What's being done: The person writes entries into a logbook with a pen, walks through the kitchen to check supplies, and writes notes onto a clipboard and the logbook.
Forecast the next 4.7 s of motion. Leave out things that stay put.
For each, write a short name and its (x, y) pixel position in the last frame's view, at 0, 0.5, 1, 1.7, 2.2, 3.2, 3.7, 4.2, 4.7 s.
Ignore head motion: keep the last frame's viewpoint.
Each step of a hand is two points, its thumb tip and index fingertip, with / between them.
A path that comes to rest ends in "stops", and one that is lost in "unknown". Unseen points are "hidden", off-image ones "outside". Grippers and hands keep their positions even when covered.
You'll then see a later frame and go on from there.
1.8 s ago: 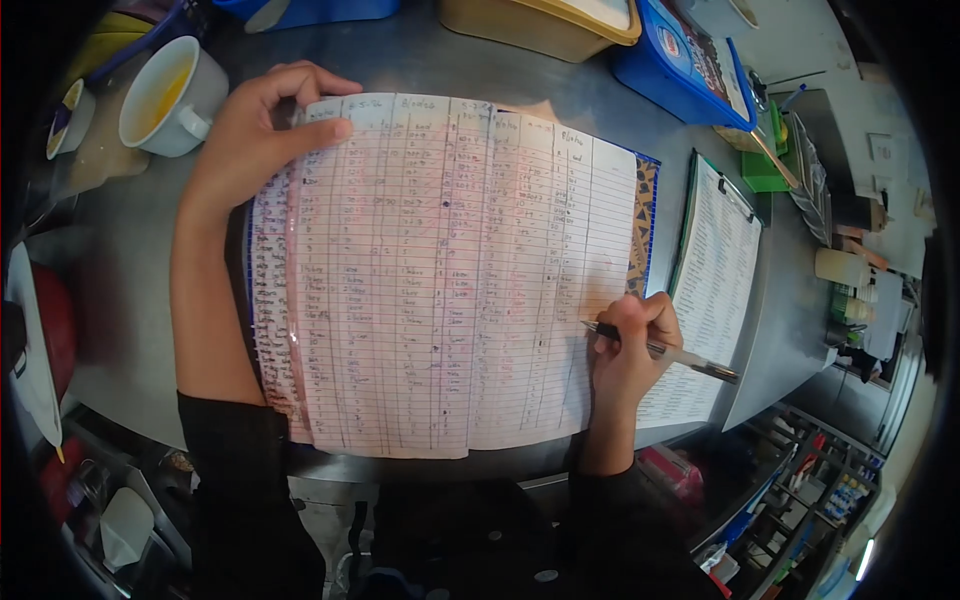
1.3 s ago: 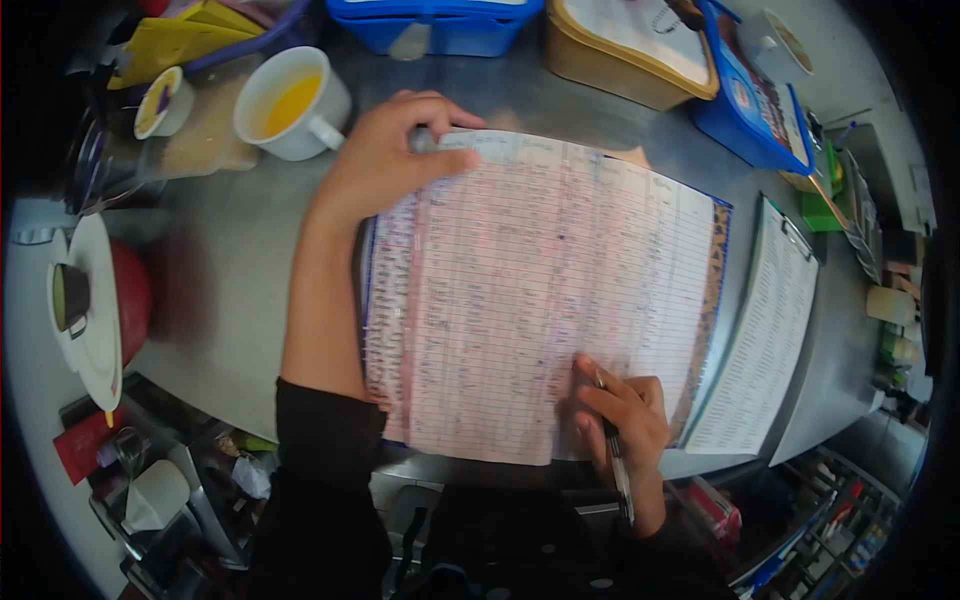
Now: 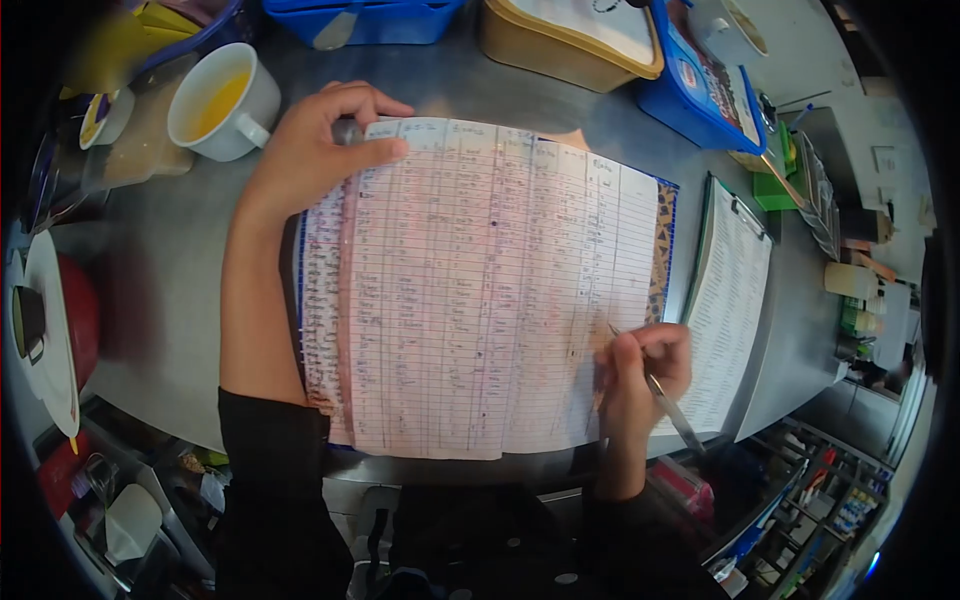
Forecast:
black ballpoint pen: (660, 394) (658, 383) (653, 401) (651, 390) (456, 464) (488, 448) (639, 430) (654, 401) (592, 452)
right hand: (629, 328)/(631, 349) (610, 324)/(619, 354) (605, 333)/(612, 360) (612, 329)/(618, 359) (418, 435)/(405, 410) (468, 418)/(460, 385) (608, 375)/(619, 362) (610, 334)/(618, 364) (574, 375)/(574, 387)

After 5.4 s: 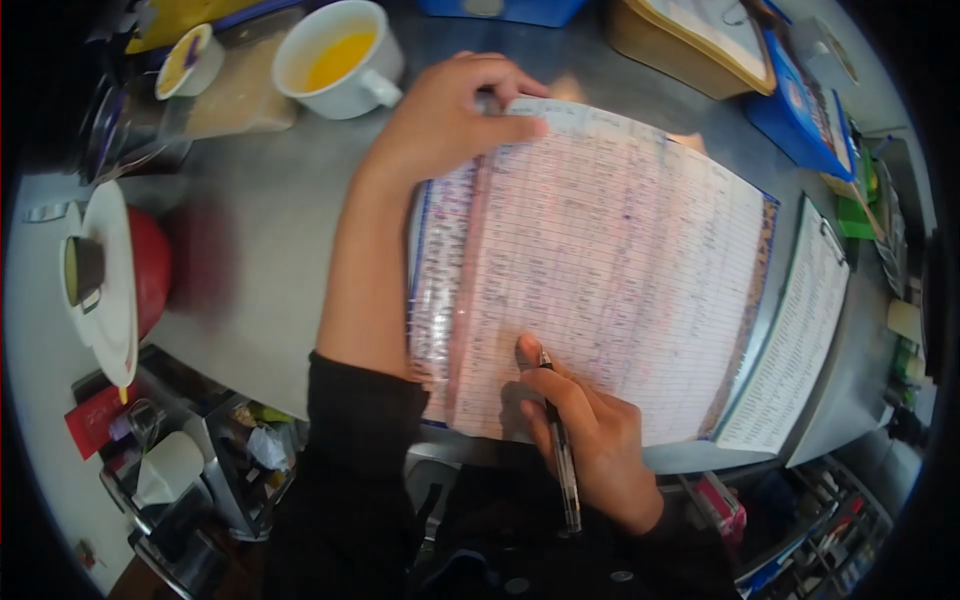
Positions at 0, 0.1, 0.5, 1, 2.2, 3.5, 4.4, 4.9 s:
black ballpoint pen: (559, 441) (599, 444) (711, 439) (755, 398) hidden hidden hidden hidden
right hand: (531, 405)/(536, 381) (563, 400)/(574, 379) (704, 388)/(706, 373) (724, 342)/(717, 372) unknown

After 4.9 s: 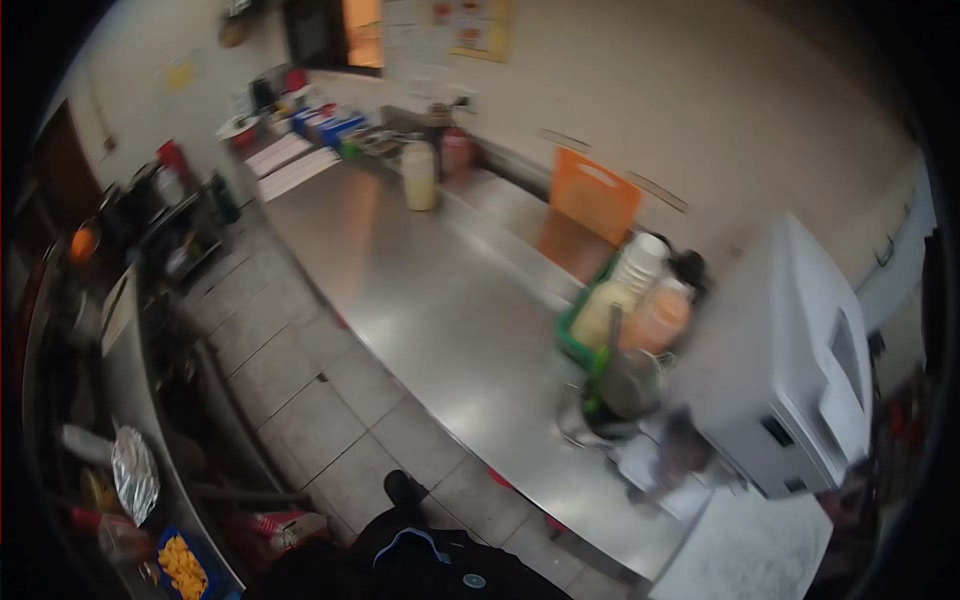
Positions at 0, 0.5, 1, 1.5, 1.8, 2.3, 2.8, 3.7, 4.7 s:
black ballpoint pen: hidden hidden (251, 256) (259, 185) (271, 162) stops
left hand: (395, 528)/(390, 527) (290, 438)/(299, 456) (233, 358)/(237, 362) (217, 275)/(217, 279) (245, 169)/(248, 166) (258, 171)/(267, 166) stops
right hand: (550, 560)/(545, 565) (394, 417)/(398, 420) (241, 256)/(242, 259) (256, 183)/(253, 188) (275, 157)/(272, 161) stops

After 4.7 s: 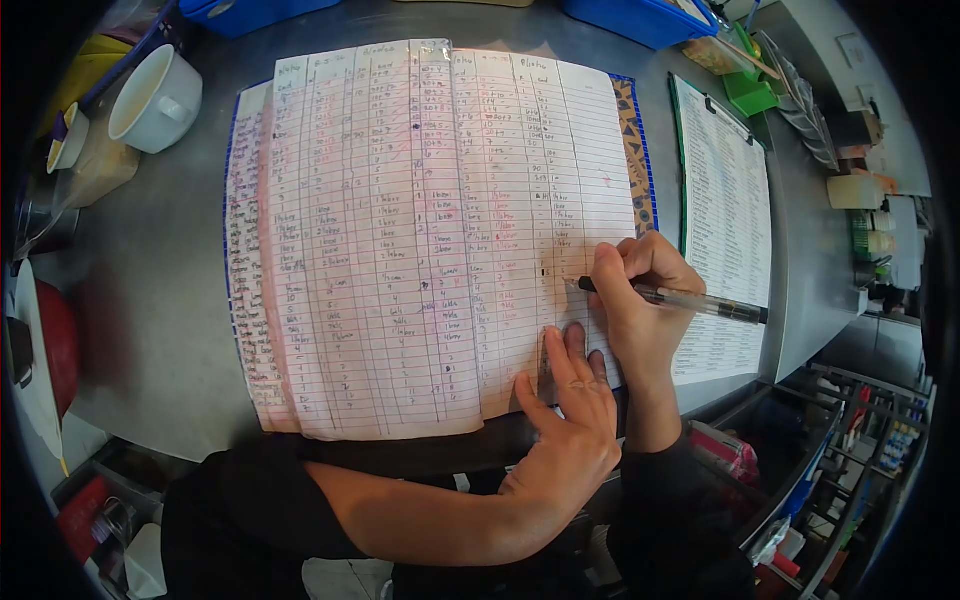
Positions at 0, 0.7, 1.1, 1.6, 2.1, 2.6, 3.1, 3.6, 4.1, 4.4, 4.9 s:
black ballpoint pen: (670, 298) (665, 313) (664, 310) (667, 312) (667, 312) (669, 307) (672, 308) (813, 379) (755, 351) (720, 335) (668, 313)
left hand: (567, 400)/(579, 356) (577, 421)/(581, 360) (587, 428)/(582, 374) (565, 419)/(581, 369) (561, 421)/(580, 371) (561, 419)/(580, 369) (560, 417)/(579, 370) (566, 415)/(590, 368) (556, 414)/(589, 369) (557, 413)/(589, 367) (563, 418)/(579, 369)
right hand: (597, 250)/(622, 290) (601, 252)/(621, 296) (601, 251)/(618, 294) (596, 257)/(617, 292) (593, 266)/(612, 299) (597, 262)/(618, 294) (602, 260)/(623, 296) (772, 399)/(769, 390) unknown

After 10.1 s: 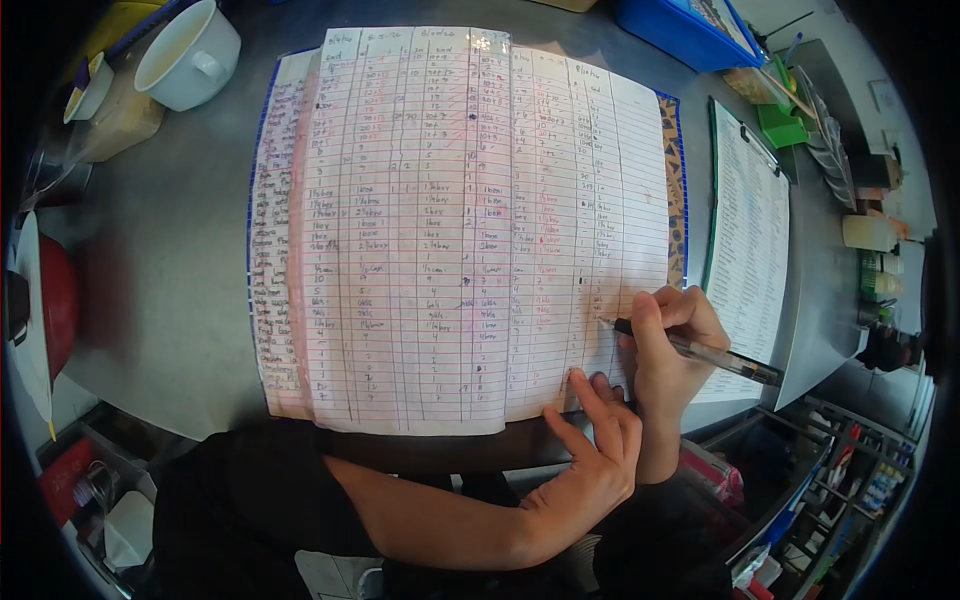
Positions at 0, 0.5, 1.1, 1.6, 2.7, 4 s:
black ballpoint pen: (694, 349) (696, 350) (695, 350) (695, 357) (689, 366) (690, 384)
left hand: (578, 429)/(598, 387) (577, 429)/(600, 385) (577, 426)/(601, 385) (582, 430)/(599, 388) (591, 444)/(600, 404) (582, 454)/(596, 414)
right hand: (638, 295)/(656, 331) (640, 294)/(658, 331) (640, 292)/(656, 333) (640, 294)/(654, 341) (635, 309)/(650, 345) (627, 317)/(642, 349)

